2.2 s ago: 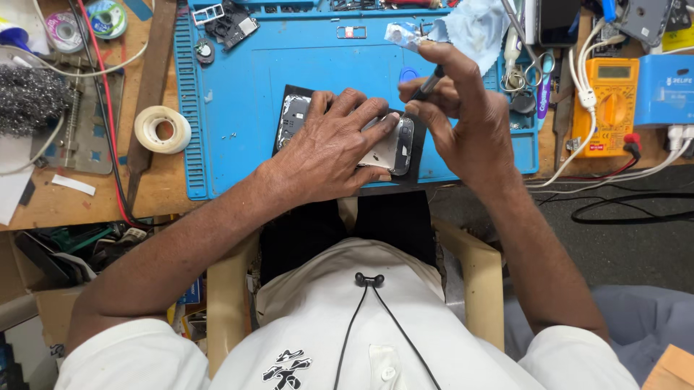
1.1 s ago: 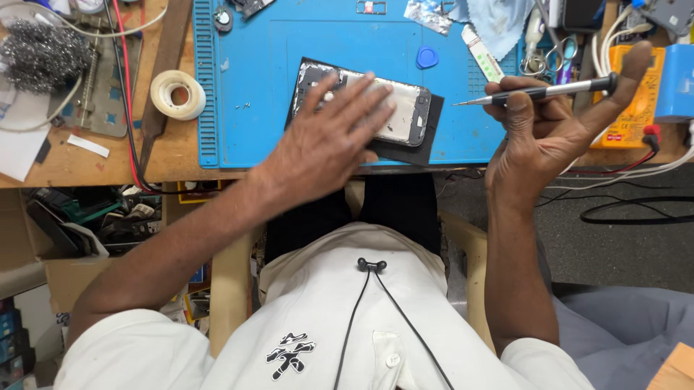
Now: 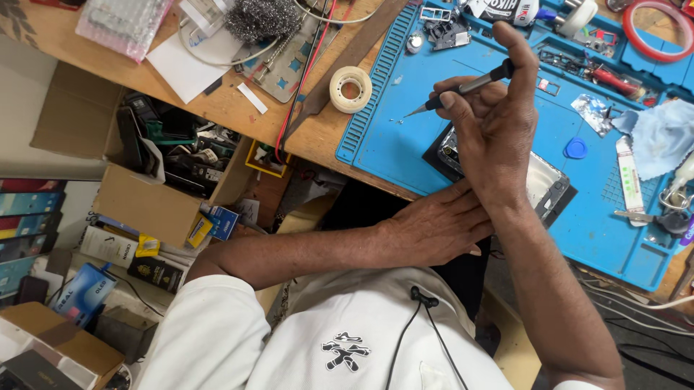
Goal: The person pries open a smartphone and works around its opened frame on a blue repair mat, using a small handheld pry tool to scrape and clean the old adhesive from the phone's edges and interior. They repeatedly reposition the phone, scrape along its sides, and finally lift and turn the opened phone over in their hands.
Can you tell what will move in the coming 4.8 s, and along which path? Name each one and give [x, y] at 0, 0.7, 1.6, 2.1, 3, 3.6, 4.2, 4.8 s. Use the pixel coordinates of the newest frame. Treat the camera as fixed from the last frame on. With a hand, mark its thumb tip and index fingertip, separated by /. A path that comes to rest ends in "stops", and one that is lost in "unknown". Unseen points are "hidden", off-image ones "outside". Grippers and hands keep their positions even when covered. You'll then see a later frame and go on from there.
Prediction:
black and silver precision screwdriver: [460, 90] [458, 91] [621, 247] [615, 245] [630, 246] [637, 249] [628, 246] [627, 241]
left hand: [474, 257]/[507, 214] [470, 256]/[506, 214] [468, 262]/[515, 206] [466, 260]/[512, 205] [472, 261]/[522, 214] [470, 258]/[514, 207] stops
right hand: [449, 93]/[505, 39] [452, 91]/[518, 37] [594, 236]/[670, 239] [590, 235]/[665, 239] [575, 226]/[648, 220] [577, 228]/[659, 225] [571, 226]/[645, 221] [545, 212]/[597, 190]

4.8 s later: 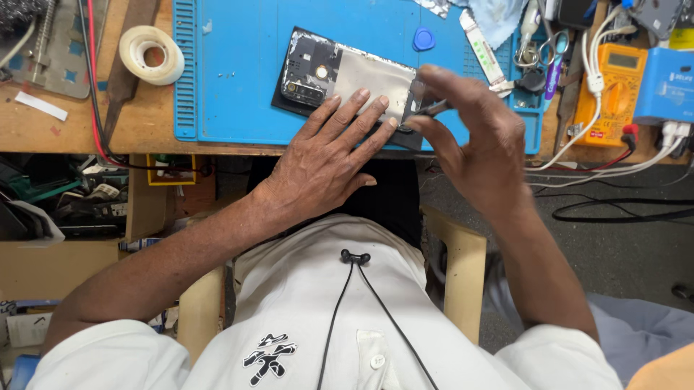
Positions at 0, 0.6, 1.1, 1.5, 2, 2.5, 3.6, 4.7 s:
opened smartphone: [351, 80] [354, 80] [352, 83] [351, 83] [355, 84] [359, 77] [413, 58] [371, 87]
black and silver precision screwdriver: [433, 109] [442, 106] [445, 103] [441, 108] [489, 76] [448, 67] stops
left hand: [372, 186]/[393, 122] [368, 186]/[393, 120] [365, 185]/[391, 121] [364, 185]/[391, 119] [349, 126]/[367, 53] [351, 120]/[375, 26] [411, 51]/[418, 47] [315, 66]/[312, 20]
right hand: [406, 115]/[433, 71] [411, 108]/[442, 73] [415, 115]/[444, 71] [419, 120]/[442, 78] [472, 96]/[501, 35] [417, 112]/[416, 90] [453, 87]/[466, 66] [436, 102]/[437, 79]

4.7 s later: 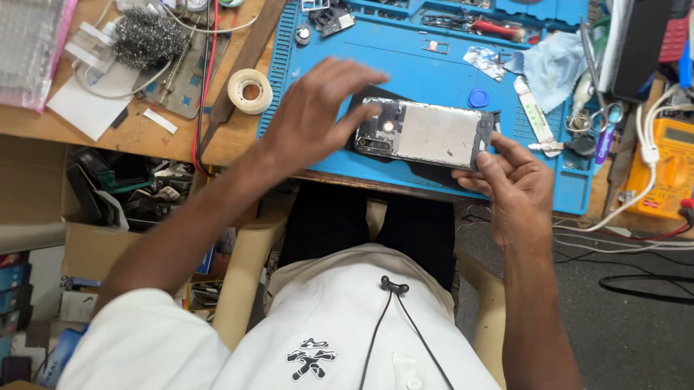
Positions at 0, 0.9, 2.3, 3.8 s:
opened smartphone: [422, 134] [418, 138] [414, 140] [424, 96]
black and silver precision screwdriver: [497, 127] [557, 110] [517, 111] hidden
left hand: [378, 113]/[382, 78] [382, 181]/[394, 122] [388, 177]/[400, 101] [431, 64]/outside
right hand: [483, 156]/[485, 135] [545, 125]/[595, 93] [520, 138]/[544, 84] [458, 111]/[462, 95]

